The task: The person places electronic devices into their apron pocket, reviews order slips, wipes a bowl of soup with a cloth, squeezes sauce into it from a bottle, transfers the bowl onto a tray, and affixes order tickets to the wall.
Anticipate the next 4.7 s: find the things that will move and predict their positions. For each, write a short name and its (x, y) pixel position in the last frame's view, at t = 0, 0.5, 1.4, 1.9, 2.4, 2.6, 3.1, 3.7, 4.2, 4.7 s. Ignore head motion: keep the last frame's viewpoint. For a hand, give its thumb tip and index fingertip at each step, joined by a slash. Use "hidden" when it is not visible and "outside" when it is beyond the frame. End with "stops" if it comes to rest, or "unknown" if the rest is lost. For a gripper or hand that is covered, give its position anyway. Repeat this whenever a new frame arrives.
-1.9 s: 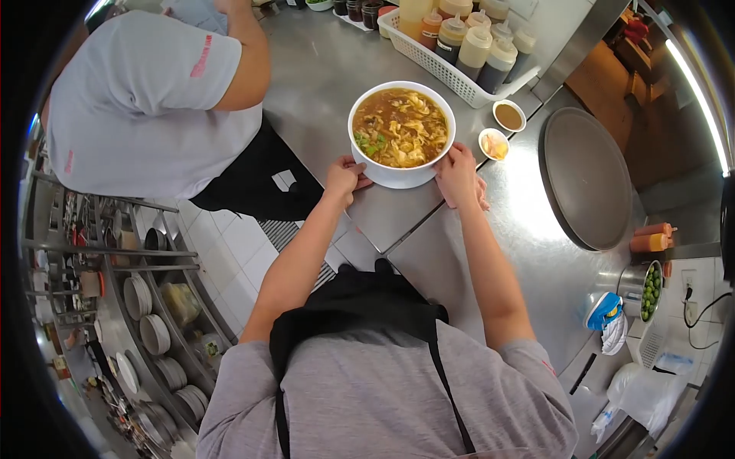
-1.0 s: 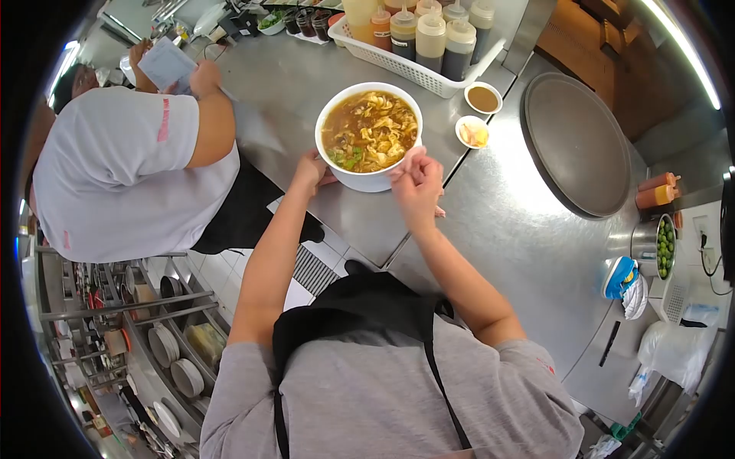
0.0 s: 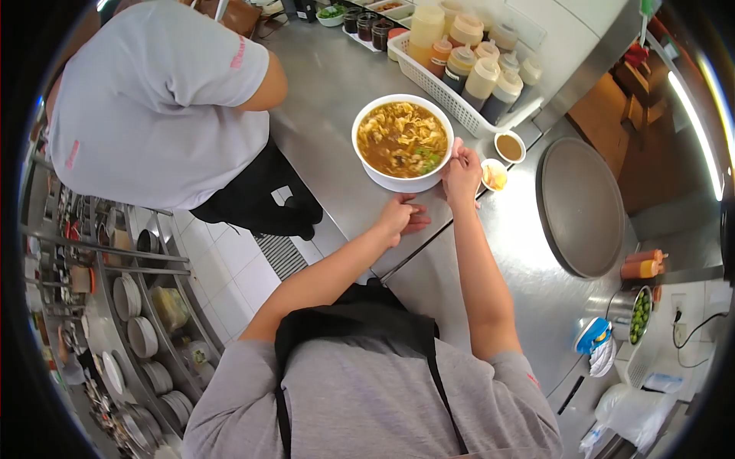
pink cloth: (458, 153) (410, 193) (360, 200) stops
squeeze bottle of brown sauce: (480, 83) (480, 83) (483, 85) (484, 86) (487, 79) (545, 66) (471, 148) (473, 136) (500, 92) (480, 85)
left hand: (416, 207)/(414, 197) (337, 185)/(345, 182) (346, 140)/(352, 137) (293, 70)/(300, 41) (265, 81)/(251, 68) (269, 88)/(255, 76) (345, 132)/(350, 129) (347, 142)/(353, 133) (265, 131)/(248, 109) (304, 155)/(304, 138)
right hand: (452, 157)/(454, 151) (407, 192)/(415, 186) (462, 77)/(495, 78) (469, 81)/(499, 82) (475, 75)/(505, 67) (545, 52)/(559, 47) (443, 153)/(441, 128) (438, 142)/(444, 115) (480, 71)/(510, 60) (461, 80)/(495, 67)

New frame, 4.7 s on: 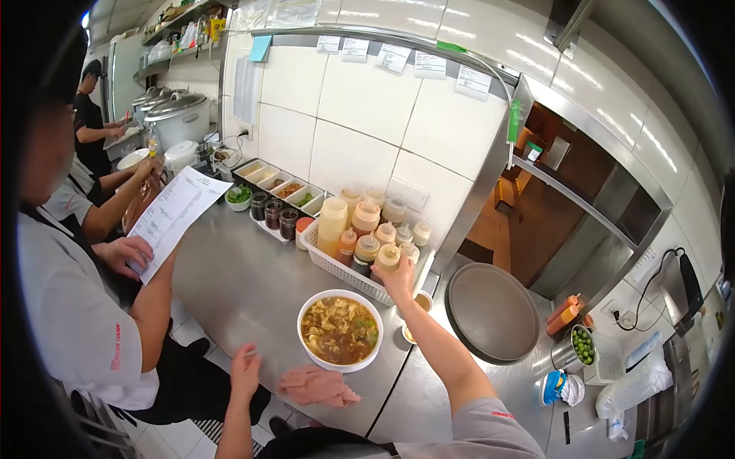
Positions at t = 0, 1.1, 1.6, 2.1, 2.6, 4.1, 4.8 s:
pink cloth: (318, 387) (318, 387) (318, 387) (318, 387) (318, 387) (363, 370) (390, 343)
left hand: (259, 359)/(254, 343) (281, 338)/(284, 332) (278, 376)/(281, 370) (299, 341)/(300, 333) (298, 339)/(302, 337) (311, 348)/(299, 336) (302, 350)/(298, 339)
right hand: (374, 269)/(398, 248) (370, 359)/(365, 357) (375, 369)/(372, 366) (371, 347)/(368, 347) (338, 379)/(337, 366) (386, 358)/(388, 357) (414, 304)/(410, 307)

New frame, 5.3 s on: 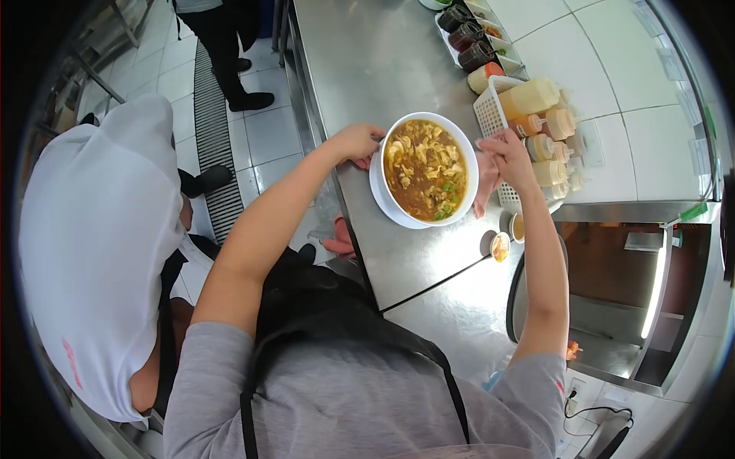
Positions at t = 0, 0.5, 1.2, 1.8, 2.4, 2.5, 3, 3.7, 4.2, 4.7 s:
pink cloth: (486, 178) (460, 124) (452, 235) (406, 243) (349, 123) (347, 123) (333, 129) (340, 132) (351, 128) (371, 113)
left hand: (381, 148)/(390, 141) (381, 141)/(384, 141) (381, 140)/(383, 143) (352, 182)/(355, 174) (374, 119)/(384, 117) (385, 127)/(391, 118) (371, 162)/(372, 135) (383, 164)/(394, 137) (379, 136)/(383, 129) (370, 119)/(377, 111)
right hand: (495, 151)/(483, 144) (469, 137)/(457, 133) (457, 226)/(454, 216) (387, 247)/(392, 234) (485, 205)/(477, 190) (493, 190)/(479, 175) (474, 173)/(471, 166) (460, 164)/(468, 152) (490, 163)/(477, 152) (491, 191)/(480, 186)

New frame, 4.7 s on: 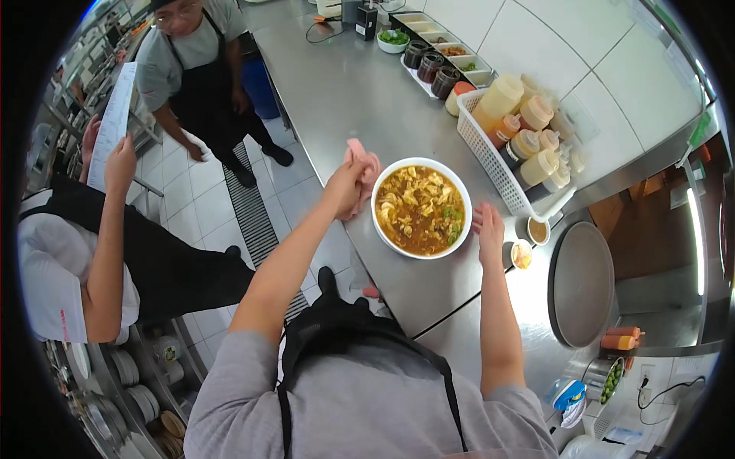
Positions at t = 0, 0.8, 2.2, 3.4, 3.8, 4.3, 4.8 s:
white bowl of soup on a saucer: (420, 209) (420, 209) (420, 209) (445, 255) (456, 269) stops
pink cloth: (363, 170) (381, 160) (368, 146) stops
left hand: (361, 175)/(366, 167) (368, 172)/(373, 168) (342, 143)/(373, 130) (407, 212)/(402, 236) (426, 226)/(407, 245) (391, 190)/(381, 194) (392, 188)/(383, 192)
right hand: (489, 205)/(481, 203) (486, 227)/(480, 221) (487, 223)/(470, 211) (504, 263)/(486, 256) (512, 280)/(495, 272) (640, 92)/(649, 73) (576, 3)/outside

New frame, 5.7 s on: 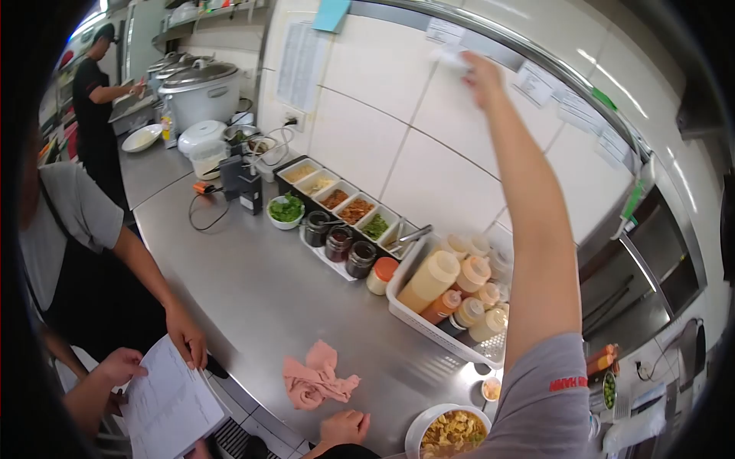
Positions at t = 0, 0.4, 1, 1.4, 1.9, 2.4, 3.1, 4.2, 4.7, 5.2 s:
white paper order ticket: (454, 61) (473, 440) outside (597, 428) (581, 416) (580, 419) (633, 439) hidden hidden hidden
blue tape dispenser: (581, 426) (581, 426) (581, 426) (582, 430) (565, 446) (566, 445) stops
left hand: (367, 417)/(356, 424) (334, 419)/(330, 413) outside (590, 444)/(597, 429) (576, 430)/(579, 418) (577, 431)/(579, 420) outside outside outside (401, 434)/(414, 416)
right hand: (464, 54)/(461, 53) (493, 440)/(488, 439) (595, 439)/(592, 438) (577, 438)/(584, 435) (583, 451)/(580, 452) outside (644, 434)/(645, 432) (594, 452)/(586, 456) outside (502, 433)/(492, 419)

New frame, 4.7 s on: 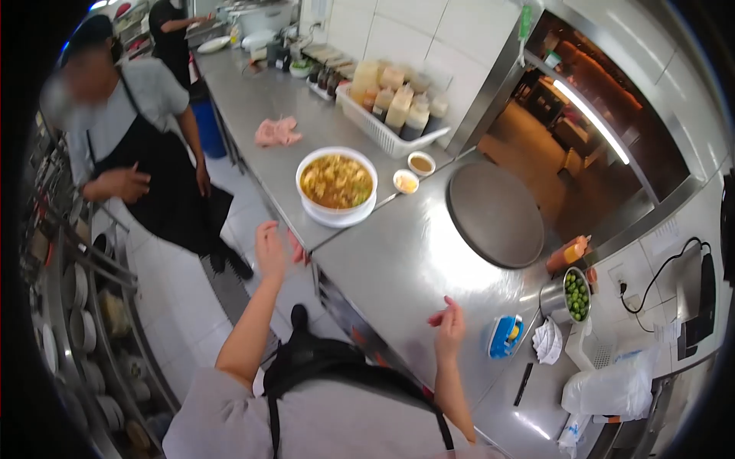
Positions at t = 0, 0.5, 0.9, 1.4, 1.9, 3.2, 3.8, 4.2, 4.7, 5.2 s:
white bowl of soup on a saucer: (336, 185) (335, 183) (338, 180) (342, 180) (348, 183) (497, 201) stops
left hand: (271, 230)/(275, 226) (299, 154)/(320, 157) (301, 152)/(322, 157) (304, 155)/(323, 162) (310, 158)/(318, 178) (478, 155)/(485, 172) (248, 164)/(246, 171) (255, 133)/(256, 125) (269, 140)/(269, 124) (269, 139)/(269, 123)
right hand: (448, 306)/(441, 302) (386, 201)/(390, 197) (368, 201)/(374, 197) (382, 196)/(379, 195) (391, 186)/(381, 189) (535, 225)/(537, 227) (333, 126)/(337, 130) (310, 91)/(317, 76) outside outside

